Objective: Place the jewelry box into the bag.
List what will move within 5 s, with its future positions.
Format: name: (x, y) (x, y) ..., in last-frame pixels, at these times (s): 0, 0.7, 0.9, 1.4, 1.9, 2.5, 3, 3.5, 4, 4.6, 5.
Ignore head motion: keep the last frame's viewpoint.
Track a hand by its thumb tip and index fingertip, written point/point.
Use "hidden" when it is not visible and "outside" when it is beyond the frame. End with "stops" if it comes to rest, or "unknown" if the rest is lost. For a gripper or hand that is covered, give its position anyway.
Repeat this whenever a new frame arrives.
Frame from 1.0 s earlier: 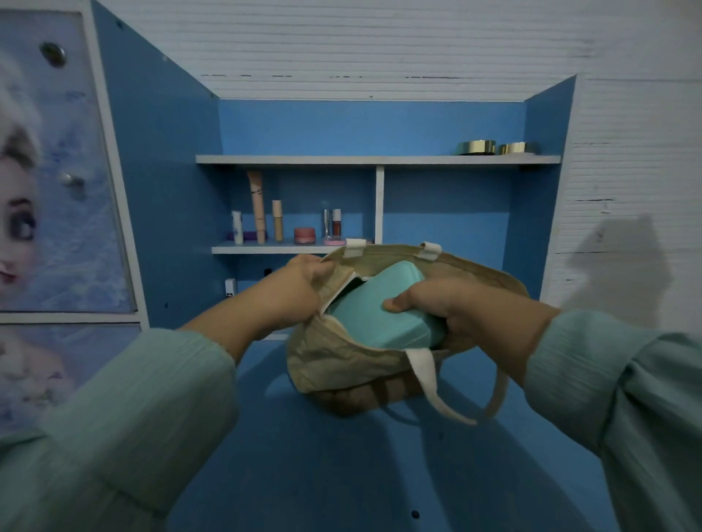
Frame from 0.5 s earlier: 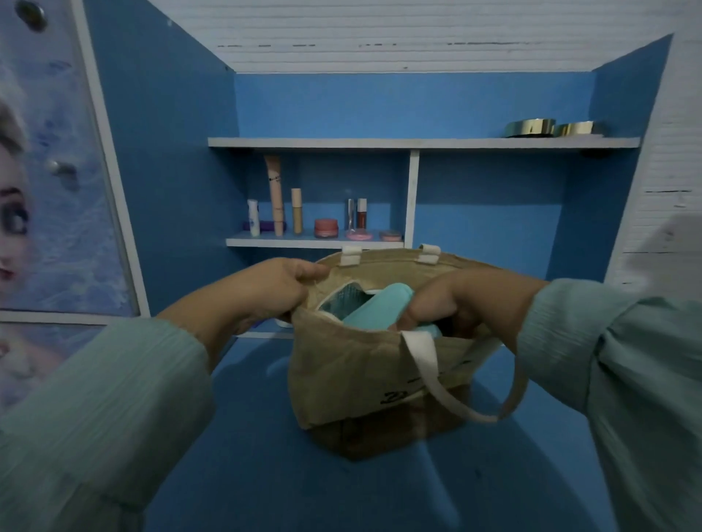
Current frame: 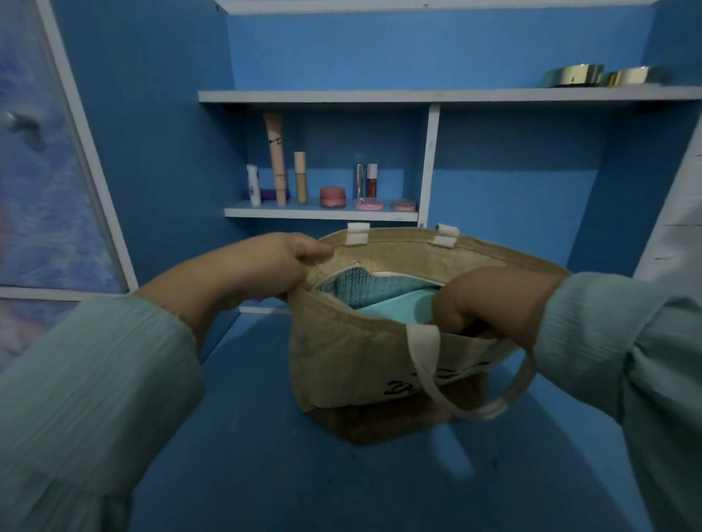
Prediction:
teal jewelry box: (400, 312) (423, 308) (423, 308) hidden hidden hidden hidden hidden hidden hidden hidden
beige canvas tote bag: (395, 346) (399, 340) (404, 342) (408, 329) (425, 323) (439, 343) (438, 349) (448, 360) (452, 367) (451, 369) (452, 363)
left hand: (300, 273)/(340, 242) (336, 238)/(342, 254) (344, 327)/(346, 283) (307, 252)/(290, 246) (334, 235)/(337, 232) (534, 279)/(518, 290) (543, 342)/(519, 352) (513, 324)/(497, 333) (539, 351)/(507, 349) (548, 359)/(556, 366) (538, 333)/(530, 359)
right hand: (426, 330)/(446, 328) (465, 288)/(457, 306) (502, 300)/(469, 299) (561, 296)/(521, 293) (551, 264)/(532, 262) (574, 321)/(543, 284) (586, 386)/(554, 311) (588, 370)/(579, 349) (592, 387)/(578, 354) (591, 395)/(574, 359) (593, 395)/(571, 357)

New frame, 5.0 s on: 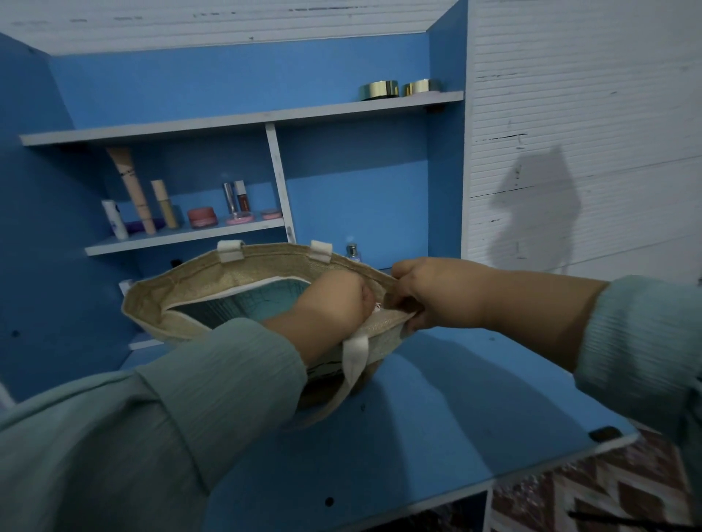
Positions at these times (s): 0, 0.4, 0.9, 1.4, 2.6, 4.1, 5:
beige canvas tote bag: (302, 335) (292, 339) (287, 332) (280, 329) (295, 289) (291, 303) (298, 303)
left hand: (364, 295)/(360, 315) (326, 289)/(314, 301) (219, 281)/(197, 278) (137, 277)/(113, 286) (183, 228)/(203, 234) (182, 268)/(195, 287) (210, 279)/(211, 293)
right hand: (401, 329)/(389, 306) (407, 307)/(398, 302) (400, 279)/(378, 280) (388, 262)/(364, 258) (366, 193)/(376, 205) (348, 217)/(355, 238) (361, 238)/(374, 261)

